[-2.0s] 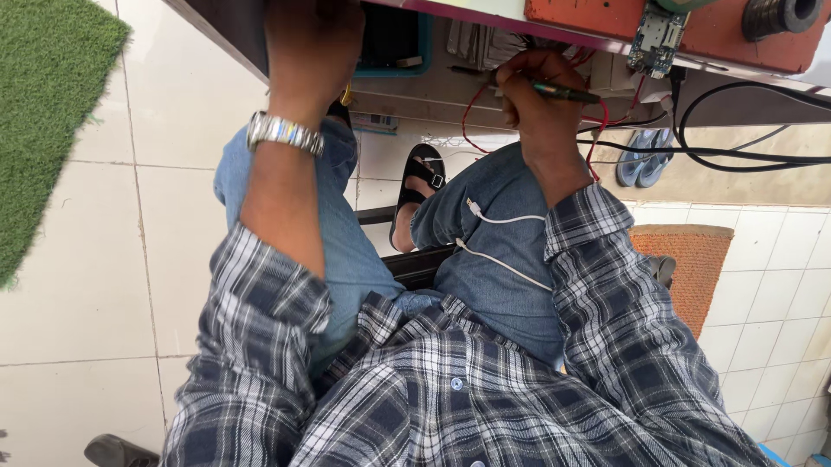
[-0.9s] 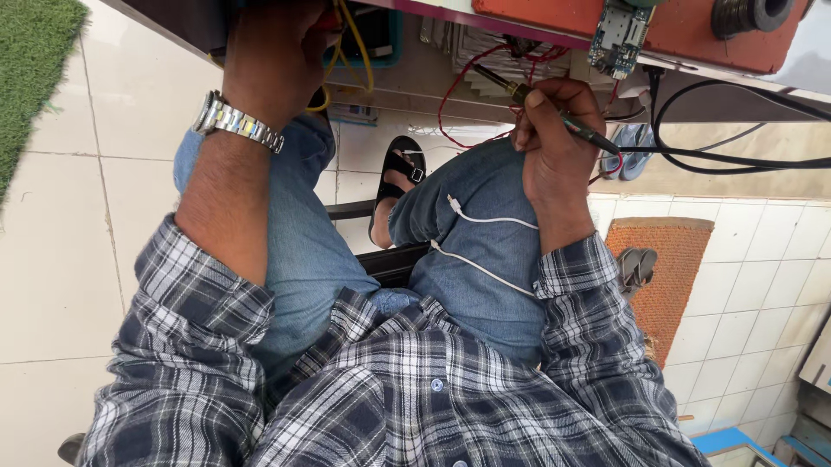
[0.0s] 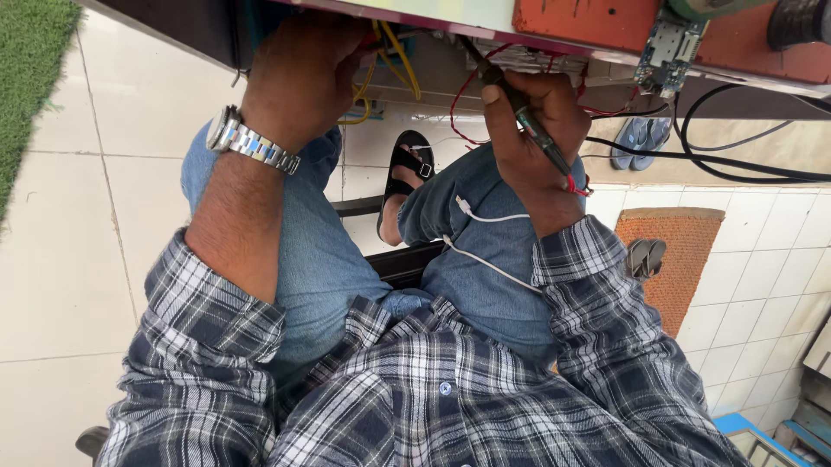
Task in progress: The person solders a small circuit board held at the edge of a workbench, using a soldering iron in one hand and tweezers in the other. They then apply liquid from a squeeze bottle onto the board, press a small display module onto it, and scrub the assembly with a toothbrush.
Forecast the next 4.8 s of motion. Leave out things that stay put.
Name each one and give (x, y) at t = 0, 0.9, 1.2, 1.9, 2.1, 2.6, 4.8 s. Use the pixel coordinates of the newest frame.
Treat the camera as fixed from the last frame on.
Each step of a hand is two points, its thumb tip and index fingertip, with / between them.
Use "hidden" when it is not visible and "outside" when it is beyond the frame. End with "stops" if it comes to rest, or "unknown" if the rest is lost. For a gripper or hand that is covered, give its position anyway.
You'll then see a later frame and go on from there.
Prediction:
soldering iron with red cord: (522, 114) (534, 108) (532, 105) (527, 112) (525, 112) (538, 109) (688, 216)
red tool with yellow cord: (377, 45) (393, 52) (395, 53) (400, 55) (401, 55) (400, 53) (324, 42)
left hand: (361, 56)/(363, 39) (373, 60)/(376, 36) (378, 61)/(381, 39) (384, 64)/(385, 41) (383, 65)/(385, 41) (380, 63)/(384, 34) outside
right hand: (487, 90)/(506, 76) (505, 88)/(524, 80) (501, 84)/(519, 80) (498, 84)/(518, 81) (496, 83)/(516, 79) (510, 84)/(531, 79) (733, 217)/(697, 216)

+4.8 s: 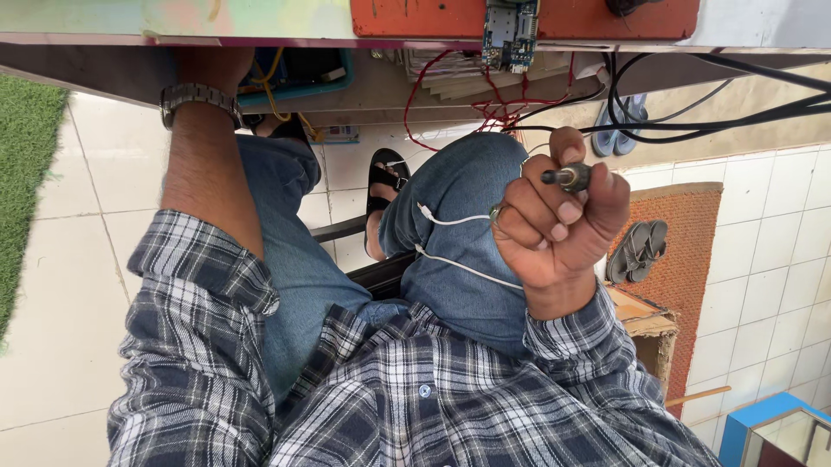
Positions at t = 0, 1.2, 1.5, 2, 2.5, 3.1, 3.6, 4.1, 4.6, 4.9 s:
soldering iron with red cord: (571, 178) (759, 112) (732, 108) (730, 105) (737, 99) (735, 89) stops
left hand: (252, 5)/outside (505, 59)/(527, 30) (476, 60)/(507, 33) (467, 62)/(496, 45) (468, 58)/(494, 47) (458, 70)/(484, 55) stops
right hand: (608, 172)/(579, 176) (710, 108)/(751, 82) (681, 93)/(719, 81) (671, 82)/(712, 64) (673, 74)/(704, 63) (686, 70)/(709, 55) (690, 64)/(703, 58) (697, 66)/(708, 59) (696, 63)/(711, 56) (690, 66)/(706, 59)

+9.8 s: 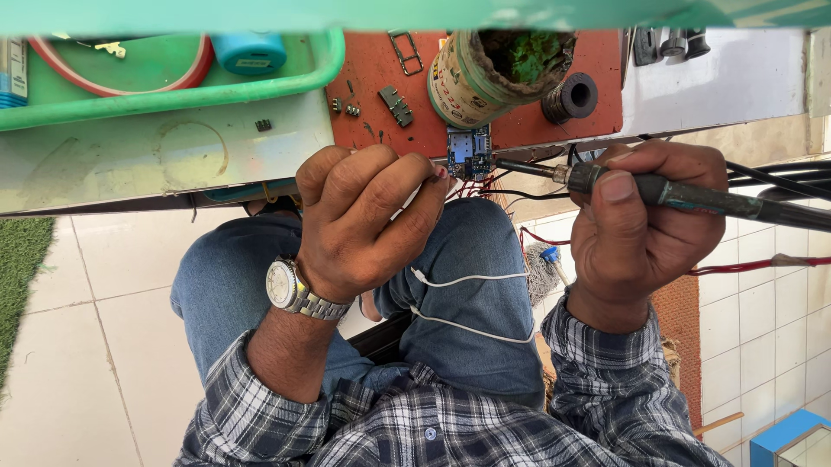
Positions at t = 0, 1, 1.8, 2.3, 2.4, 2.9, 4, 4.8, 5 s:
soldering iron with red cord: (653, 189) (655, 190) (661, 199) (642, 197) (645, 195) (645, 194) (659, 196) (680, 224) (662, 230)
right hand: (621, 176)/(636, 163) (622, 179)/(641, 166) (629, 185)/(643, 172) (609, 185)/(629, 172) (611, 183)/(634, 168) (610, 182)/(629, 168) (628, 186)/(645, 170) (650, 207)/(665, 190) (654, 229)/(670, 205)

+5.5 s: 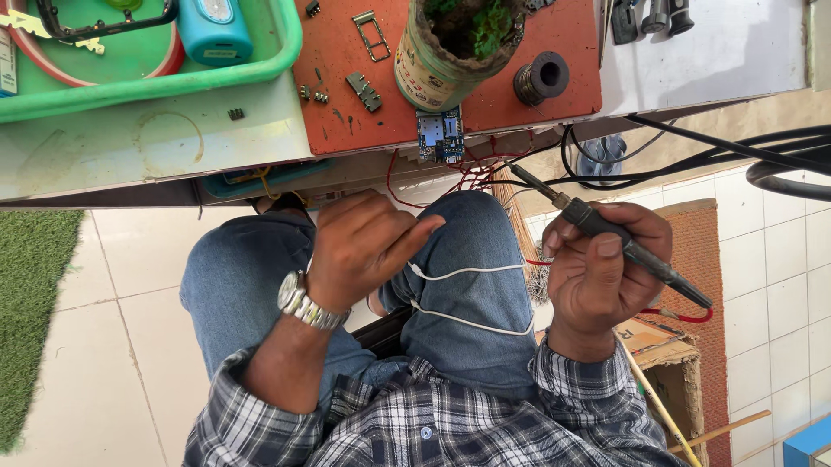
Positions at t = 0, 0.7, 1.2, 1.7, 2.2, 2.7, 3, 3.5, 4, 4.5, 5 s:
soldering iron with red cord: (608, 233) (637, 199) (640, 218) (588, 299) (497, 370) (571, 411) (510, 411) (552, 408) (776, 284) hidden hidden
left hand: (433, 225)/(410, 224) (389, 210)/(385, 203) (375, 224)/(375, 214) (420, 284)/(415, 279) (477, 395)/(480, 361) (544, 424)/(547, 392) (511, 411)/(512, 390) (548, 417)/(544, 393) (448, 323)/(451, 319) (396, 281)/(397, 284) (401, 280)/(403, 283)
right hand: (614, 240)/(613, 216) (656, 221)/(649, 183) (682, 243)/(651, 210) (619, 284)/(605, 277) (537, 350)/(521, 344) (588, 393)/(568, 375) (544, 400)/(510, 397) (545, 428)/(554, 412) (722, 309)/(723, 302) outside (824, 81)/(820, 96)

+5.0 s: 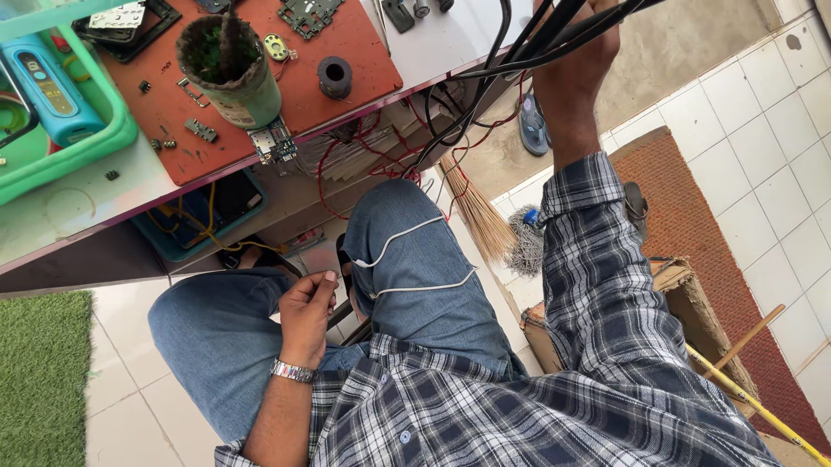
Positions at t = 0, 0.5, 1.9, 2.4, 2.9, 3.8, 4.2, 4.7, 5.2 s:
blue toothbrush: hidden hidden hidden hidden hidden (439, 323) (379, 323) (301, 313) (328, 326)
clear bottle with white nozzle: hidden hidden hidden hidden hidden hidden (245, 365) (287, 329) (294, 330)
left hand: (332, 276)/(337, 278) (330, 278)/(336, 280) (302, 284)/(296, 266) (295, 290)/(298, 273) (299, 307)/(298, 281) unknown
right hand: (543, 7)/(550, 18) (574, 20)/(574, 22) unknown

